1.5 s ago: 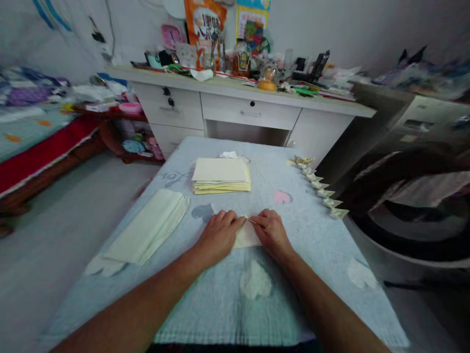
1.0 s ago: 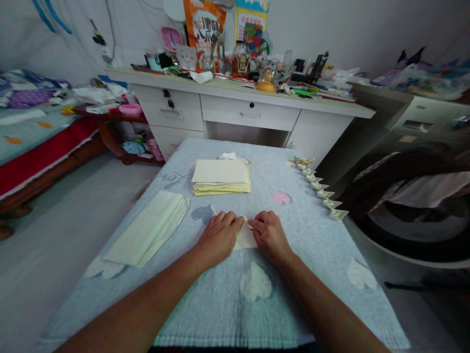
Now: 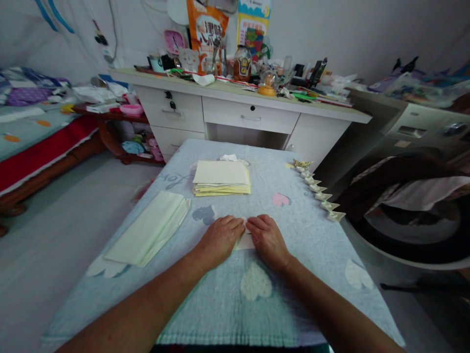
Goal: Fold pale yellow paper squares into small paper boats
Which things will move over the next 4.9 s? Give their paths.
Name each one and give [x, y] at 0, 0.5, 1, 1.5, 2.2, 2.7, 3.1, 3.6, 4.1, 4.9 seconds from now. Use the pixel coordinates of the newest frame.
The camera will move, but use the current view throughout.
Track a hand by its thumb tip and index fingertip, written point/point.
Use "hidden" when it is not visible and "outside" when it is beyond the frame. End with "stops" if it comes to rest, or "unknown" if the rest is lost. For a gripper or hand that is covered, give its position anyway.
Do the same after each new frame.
right hand: [250, 230]/[244, 230] [249, 231]/[242, 229] [251, 232]/[242, 227] [250, 233]/[241, 228] [254, 230]/[244, 223] [255, 226]/[255, 228] [253, 226]/[253, 225] [252, 228]/[248, 229] stops

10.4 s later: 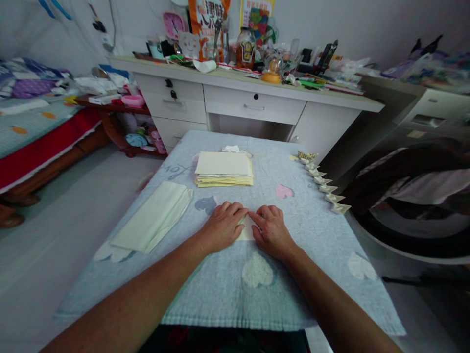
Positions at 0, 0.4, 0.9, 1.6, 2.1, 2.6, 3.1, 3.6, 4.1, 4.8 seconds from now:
left hand: [242, 226]/[250, 214] [242, 226]/[249, 214] [242, 226]/[250, 214] [245, 230]/[248, 215] [241, 226]/[244, 224] [242, 227]/[244, 228] stops
right hand: [254, 228]/[247, 214] [253, 228]/[247, 214] [263, 231]/[258, 227] [259, 218]/[251, 219] [252, 224]/[247, 217] stops

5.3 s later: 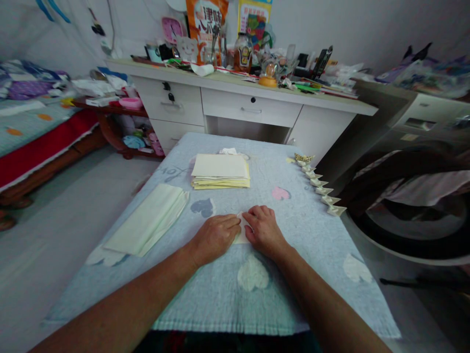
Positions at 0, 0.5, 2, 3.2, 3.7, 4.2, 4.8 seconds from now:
left hand: [240, 231]/[239, 233] [239, 232]/[241, 232] [237, 235]/[240, 232] [236, 244]/[242, 234] [237, 246]/[242, 232] [238, 241]/[241, 234] [238, 241]/[239, 234]
right hand: [247, 228]/[241, 218] [247, 228]/[238, 219] [244, 227]/[238, 218] [247, 231]/[241, 212] [245, 251]/[245, 226] [246, 244]/[247, 230] [249, 231]/[249, 233]

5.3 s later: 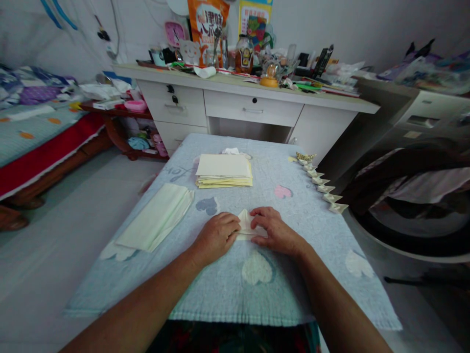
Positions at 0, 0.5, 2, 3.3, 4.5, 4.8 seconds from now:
left hand: [238, 232]/[241, 234] [243, 232]/[245, 234] [245, 230]/[243, 231] [239, 232]/[246, 231] [237, 231]/[242, 232] [228, 218]/[231, 222]
right hand: [254, 242]/[252, 231] [252, 227]/[251, 232] [248, 230]/[248, 230] [256, 223]/[259, 223] [248, 224]/[247, 225] [246, 224]/[248, 225]

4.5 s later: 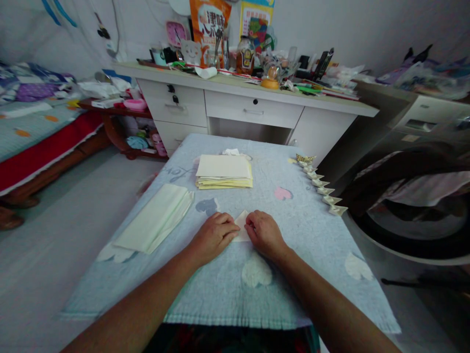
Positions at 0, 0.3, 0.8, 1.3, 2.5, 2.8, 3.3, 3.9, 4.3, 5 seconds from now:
pale yellow folded paper sheet: [242, 228] [240, 229] [238, 228] [245, 229] [242, 226] [243, 212] [252, 212] [240, 222] stops
left hand: [237, 233]/[242, 233] [228, 219]/[230, 223] [231, 228]/[228, 223] [225, 229]/[227, 223] [236, 227]/[240, 209] [238, 217]/[239, 207] [243, 226]/[236, 205] [225, 231]/[232, 232] [229, 233]/[238, 231] [229, 222]/[228, 224]
right hand: [248, 225]/[247, 226] [246, 225]/[247, 227] [241, 227]/[249, 225] [264, 226]/[271, 215] [255, 221]/[257, 217] [255, 216]/[263, 199] [256, 220]/[254, 217] [256, 231]/[249, 227] [259, 230]/[252, 230] [256, 219]/[257, 223]

